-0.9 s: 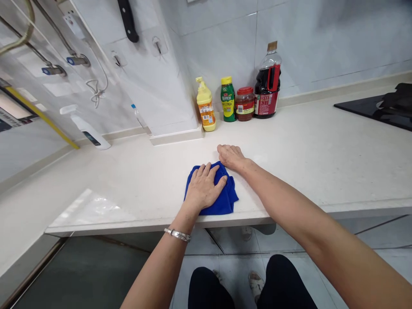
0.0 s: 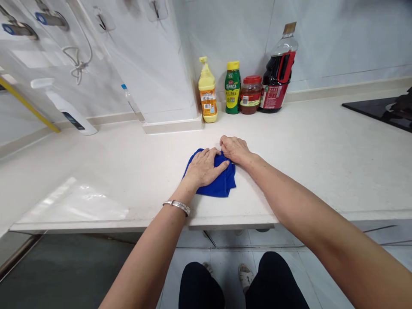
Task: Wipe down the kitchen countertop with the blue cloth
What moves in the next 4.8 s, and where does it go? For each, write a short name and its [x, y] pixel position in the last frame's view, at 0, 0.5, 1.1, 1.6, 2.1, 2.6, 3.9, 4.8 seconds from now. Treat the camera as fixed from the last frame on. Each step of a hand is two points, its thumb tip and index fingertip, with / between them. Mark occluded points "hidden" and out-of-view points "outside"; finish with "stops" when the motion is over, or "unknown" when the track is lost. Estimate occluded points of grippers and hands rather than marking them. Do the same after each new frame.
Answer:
blue cloth: [210, 173] [211, 169] [211, 166] [208, 167] [209, 173] [212, 186] [215, 170] [210, 168]
left hand: [228, 162]/[221, 156] [228, 158]/[221, 155] [228, 156]/[221, 152] [227, 156]/[220, 152] [226, 162]/[218, 154] [232, 176]/[223, 162] [233, 160]/[227, 156] [184, 140]/[189, 136]
right hand: [223, 147]/[221, 144] [223, 144]/[221, 145] [225, 143]/[222, 143] [224, 144]/[222, 144] [224, 146]/[220, 145] [224, 147]/[221, 145] [227, 142]/[225, 142] [208, 142]/[205, 140]

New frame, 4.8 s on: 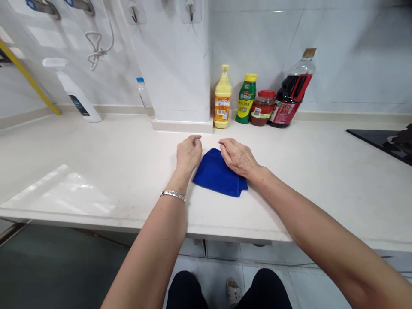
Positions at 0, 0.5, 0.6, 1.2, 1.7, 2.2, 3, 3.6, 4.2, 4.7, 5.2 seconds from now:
blue cloth: [220, 173] [219, 174] [228, 179] [325, 204] [325, 177] [276, 156] [216, 165] [246, 194] [258, 195] [296, 204] [281, 201]
left hand: [197, 141]/[201, 138] [198, 146]/[202, 146] [200, 148]/[203, 148] [193, 164]/[198, 165] [91, 185]/[103, 181] [92, 187]/[105, 187] [94, 190]/[102, 187] [91, 186]/[100, 185] [91, 185]/[99, 184] [92, 187]/[100, 185] [96, 187]/[101, 184]
right hand: [221, 147]/[218, 145] [205, 170]/[203, 158] [210, 176]/[205, 164] [307, 194]/[289, 177] [312, 164]/[307, 157] [265, 145]/[265, 144] [203, 159]/[203, 150] [230, 198]/[214, 182] [231, 204]/[226, 181] [280, 213]/[264, 189] [256, 210]/[246, 187]

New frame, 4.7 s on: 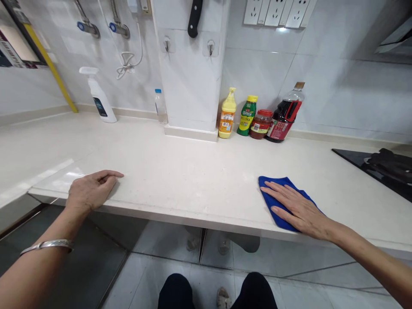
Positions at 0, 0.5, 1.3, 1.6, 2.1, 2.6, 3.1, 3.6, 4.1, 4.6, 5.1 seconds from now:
blue cloth: [285, 203] [273, 200] [195, 172] [190, 161] [194, 150] [192, 157] [205, 162] [203, 151] [183, 148] [155, 160] [161, 183]
right hand: [272, 210]/[260, 190] [252, 206]/[245, 188] [173, 178]/[174, 167] [169, 164]/[171, 157] [177, 150]/[179, 146] [173, 159]/[177, 153] [187, 162]/[189, 156] [186, 149]/[191, 147] [165, 148]/[170, 146] [130, 164]/[139, 158] [129, 190]/[140, 176]

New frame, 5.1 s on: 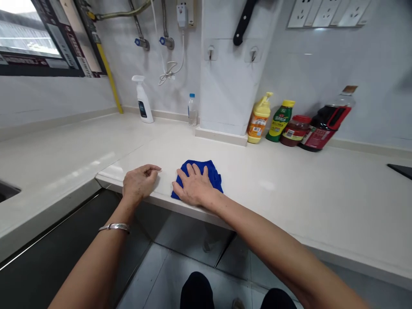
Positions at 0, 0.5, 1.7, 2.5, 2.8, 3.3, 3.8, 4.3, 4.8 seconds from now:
blue cloth: [197, 180] [250, 191] [304, 185] [299, 170] [298, 168] [307, 181] [336, 208] [333, 191] [324, 183]
left hand: [153, 171]/[157, 171] [154, 169]/[157, 169] [243, 170]/[240, 168] [253, 167]/[255, 164] stops
right hand: [172, 183]/[178, 171] [228, 193]/[224, 179] [282, 180]/[277, 170] [279, 164]/[277, 159] [279, 160]/[278, 156] [284, 175]/[283, 168] [310, 203]/[301, 190] [306, 182]/[302, 176] [301, 177]/[296, 169]

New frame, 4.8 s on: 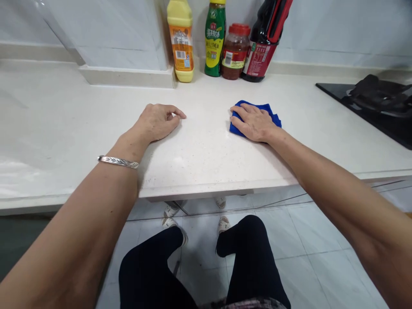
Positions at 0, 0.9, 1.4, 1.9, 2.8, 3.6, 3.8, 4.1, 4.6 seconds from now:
blue cloth: [254, 120] [254, 119] [254, 127] [269, 153] [217, 132] [195, 117] [206, 127] [236, 145] [284, 165]
left hand: [176, 119]/[182, 120] [179, 118]/[181, 117] [178, 117]/[182, 118] [177, 117]/[182, 120] [179, 117]/[184, 119] [172, 111]/[179, 108] [172, 114]/[179, 114] [168, 114]/[176, 113] [168, 118]/[176, 118]
right hand: [231, 119]/[230, 111] [232, 117]/[231, 111] [230, 126]/[230, 118] [250, 159]/[239, 140] [193, 138]/[191, 125] [170, 120]/[174, 110] [179, 130]/[181, 118] [207, 150]/[204, 135] [258, 174]/[246, 152]

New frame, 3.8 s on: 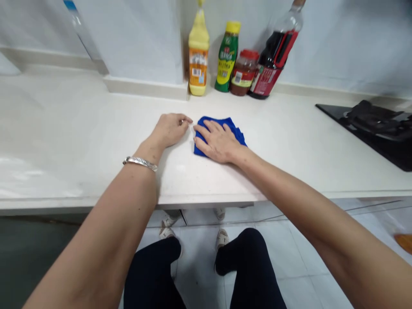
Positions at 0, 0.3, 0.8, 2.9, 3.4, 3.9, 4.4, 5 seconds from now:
blue cloth: [218, 137] [247, 156] [293, 177] hidden [327, 145] [342, 163] [341, 178] [365, 156]
right hand: [194, 139]/[194, 127] [220, 160]/[216, 144] [268, 185]/[256, 163] unknown

